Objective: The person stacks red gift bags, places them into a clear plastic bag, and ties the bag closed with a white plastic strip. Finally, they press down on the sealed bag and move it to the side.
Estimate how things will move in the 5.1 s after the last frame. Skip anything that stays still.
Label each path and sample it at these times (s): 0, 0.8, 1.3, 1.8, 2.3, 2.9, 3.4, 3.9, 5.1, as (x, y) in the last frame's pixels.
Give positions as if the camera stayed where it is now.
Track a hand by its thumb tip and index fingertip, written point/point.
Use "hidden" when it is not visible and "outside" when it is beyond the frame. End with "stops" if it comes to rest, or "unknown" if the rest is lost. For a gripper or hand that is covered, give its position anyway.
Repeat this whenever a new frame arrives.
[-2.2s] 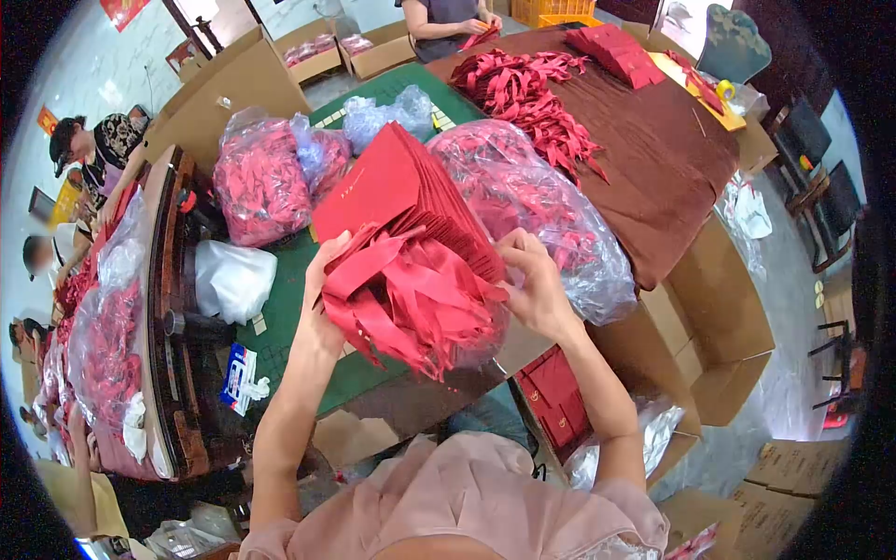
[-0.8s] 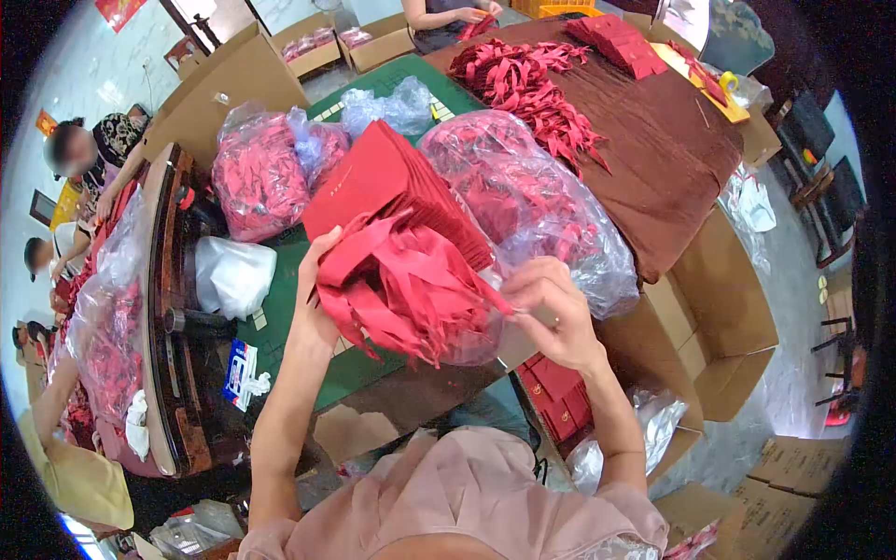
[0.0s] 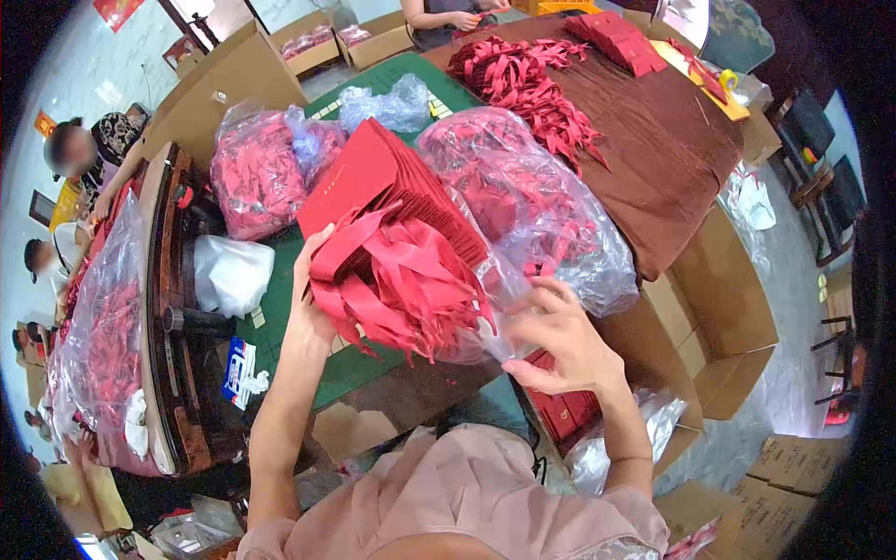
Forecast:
clear plastic bag: (493, 311) (504, 308) (503, 282) (503, 276) (503, 274) (506, 274) (489, 279) (506, 270) (506, 270)
right hand: (510, 367)/(526, 354) (517, 263)/(524, 262) (507, 201)/(491, 182) (452, 188)/(451, 186) (449, 174)/(436, 166) (451, 185)/(445, 186) (434, 176)/(434, 179) (484, 157)/(475, 149) (457, 375)/(463, 362)

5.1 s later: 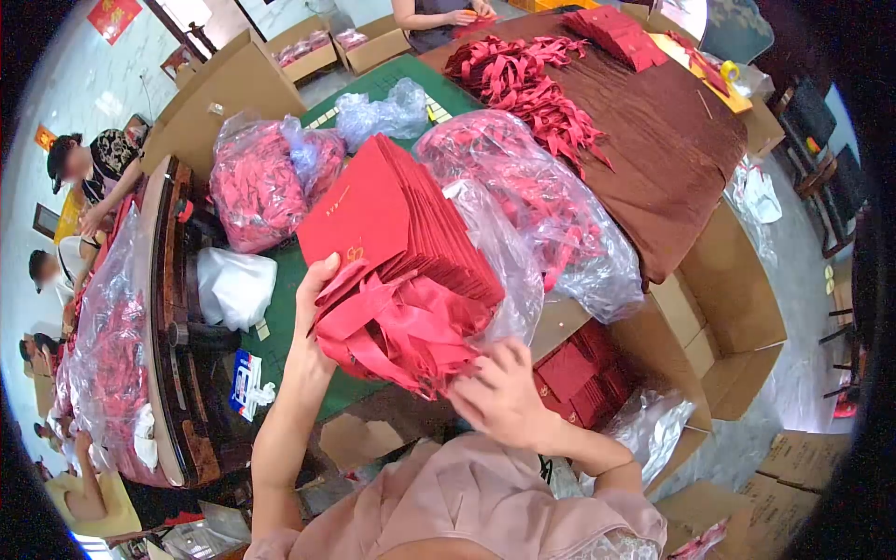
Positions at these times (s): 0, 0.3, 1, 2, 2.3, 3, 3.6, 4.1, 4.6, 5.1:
stack of red gift bags with ribbon handles: (399, 259) (400, 261) (400, 261) (397, 258) (411, 265) (420, 267) (431, 271) (435, 270) (430, 273) (442, 265)
clear plastic bag: (510, 277) (511, 278) (506, 294) (525, 336) (525, 336) (525, 336) (525, 336) (525, 336) (525, 336) (464, 323)
left hand: (327, 256)/(357, 247) (329, 257)/(358, 250) (326, 255)/(358, 252) (346, 251)/(385, 244) (367, 254)/(400, 245) (373, 260)/(401, 236) (389, 260)/(402, 228) (380, 254)/(410, 234) (365, 265)/(380, 279) (386, 309)/(379, 311)
right hand: (457, 393)/(463, 381) (453, 384)/(466, 376) (516, 351)/(515, 341) (448, 197)/(460, 202) (418, 201)/(440, 157) (418, 231)/(436, 198) (442, 231)/(441, 213) (446, 226)/(449, 202) (448, 223)/(450, 210) (444, 224)/(453, 210)

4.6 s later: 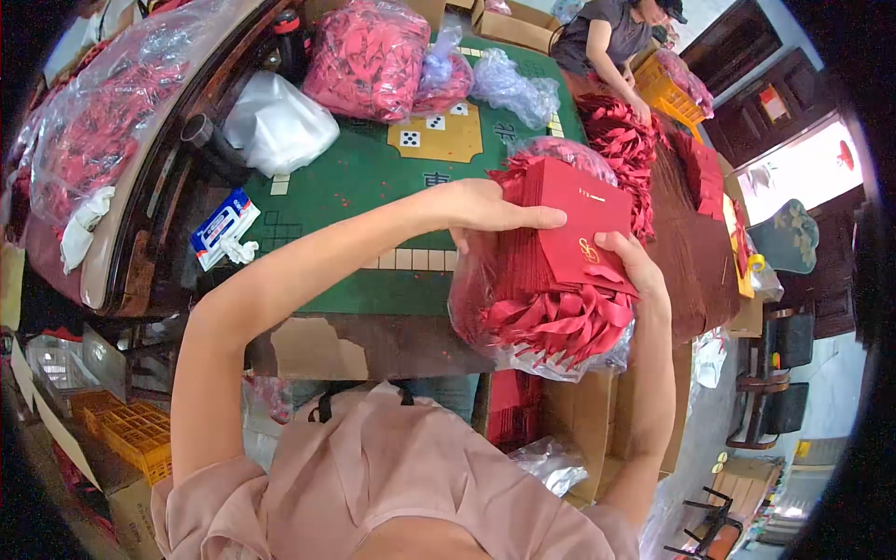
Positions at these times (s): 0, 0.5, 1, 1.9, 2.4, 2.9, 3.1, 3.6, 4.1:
clear plastic bag: (479, 301) (476, 296) (474, 290) (486, 289) (477, 279) (480, 269) (483, 263) (473, 268) (469, 260)
left hand: (567, 222)/(506, 228) (489, 255)/(471, 251) (466, 256)/(470, 265) (477, 311)/(475, 297) (455, 276)/(451, 278) (475, 294)/(476, 277) (475, 278)/(474, 271) (457, 250)/(458, 238) (460, 221)/(460, 223)

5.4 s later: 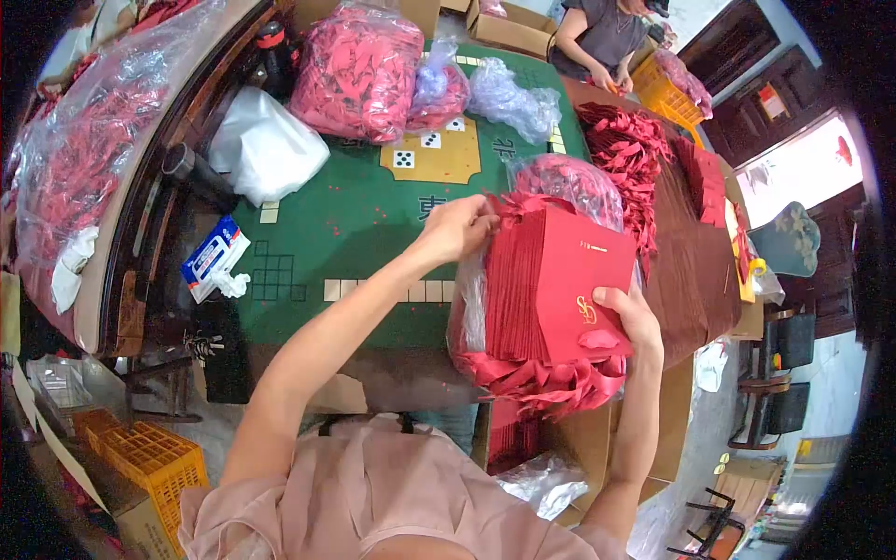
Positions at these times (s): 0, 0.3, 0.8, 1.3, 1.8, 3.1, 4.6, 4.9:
clear plastic bag: (469, 301) (470, 300) (470, 301) (467, 301) (466, 298) (465, 294) (490, 265) (490, 265)
left hand: (493, 219)/(483, 220) (498, 214)/(492, 225) (502, 220)/(498, 208) (500, 230)/(519, 226) (514, 210)/(515, 205) (497, 194)/(505, 184) (600, 374)/(622, 293) (582, 368)/(592, 289)
right hand: (597, 290)/(599, 254) (599, 293)/(600, 257) (598, 295)/(599, 256) (595, 301)/(597, 259) (594, 298)/(597, 258) (593, 296)/(591, 264) (595, 288)/(596, 246) (578, 288)/(585, 252)

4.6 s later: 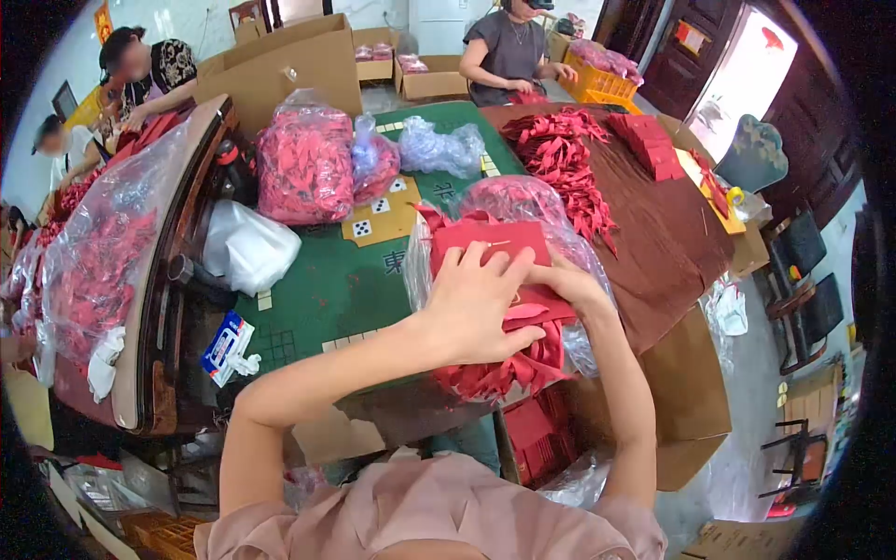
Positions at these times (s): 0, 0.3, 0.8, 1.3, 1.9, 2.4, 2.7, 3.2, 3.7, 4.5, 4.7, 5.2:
clear plastic bag: (420, 277) (420, 277) (420, 277) (420, 277) (420, 277) (418, 276) (417, 281) (423, 271) (430, 273) (490, 241) (491, 232) (436, 240)
left hand: (537, 332)/(527, 259) (527, 336)/(509, 268) (525, 340)/(506, 278) (538, 319)/(519, 271) stops
right hand: (518, 268)/(517, 236) (511, 276)/(517, 247) (510, 290)/(533, 259) (513, 283)/(514, 260) (538, 229)/(531, 214) (446, 239)/(447, 239) (455, 231)/(453, 239) (452, 224)/(450, 226) (473, 231)/(468, 230) (542, 231)/(542, 230) (528, 208)/(529, 212) (462, 215)/(462, 200)

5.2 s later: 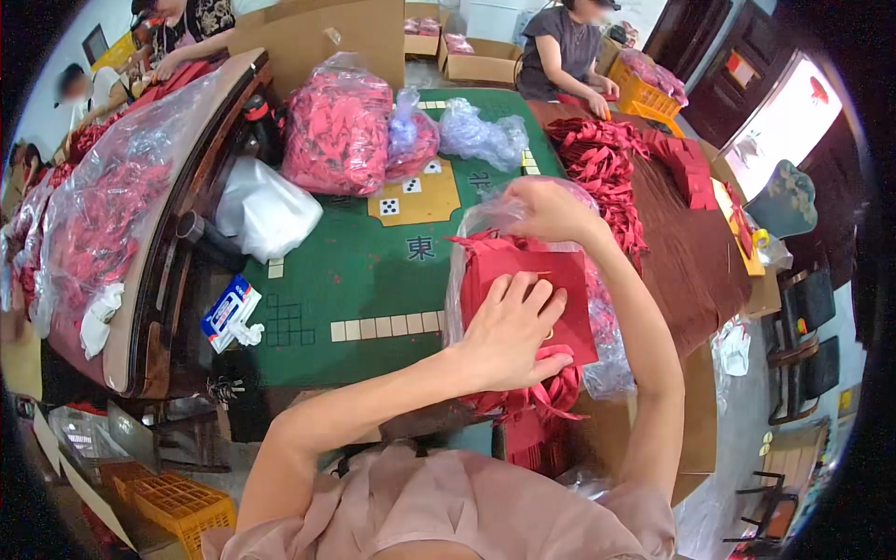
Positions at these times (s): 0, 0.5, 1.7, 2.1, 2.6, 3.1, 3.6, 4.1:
stack of red gift bags with ribbon handles: (524, 318) (530, 319) (534, 333) (537, 331) (545, 326) (545, 323) (532, 320) (528, 316)
clear plastic bag: (483, 245) (520, 264) (555, 314) (553, 365) (568, 375) (572, 365) (561, 350) (556, 334)
left hand: (565, 357)/(560, 292) (562, 352)/(557, 287) (562, 351)/(557, 288) (565, 351)/(556, 287) (567, 351)/(556, 289) (562, 348)/(554, 287) (561, 347)/(558, 286) (559, 326)/(555, 288)
right hand: (506, 216)/(508, 199) (567, 225)/(572, 197) (515, 425)/(522, 421) (531, 497)/(543, 502) (555, 517)/(615, 496) (539, 483)/(620, 470) (547, 398)/(569, 377) (543, 393)/(571, 366)

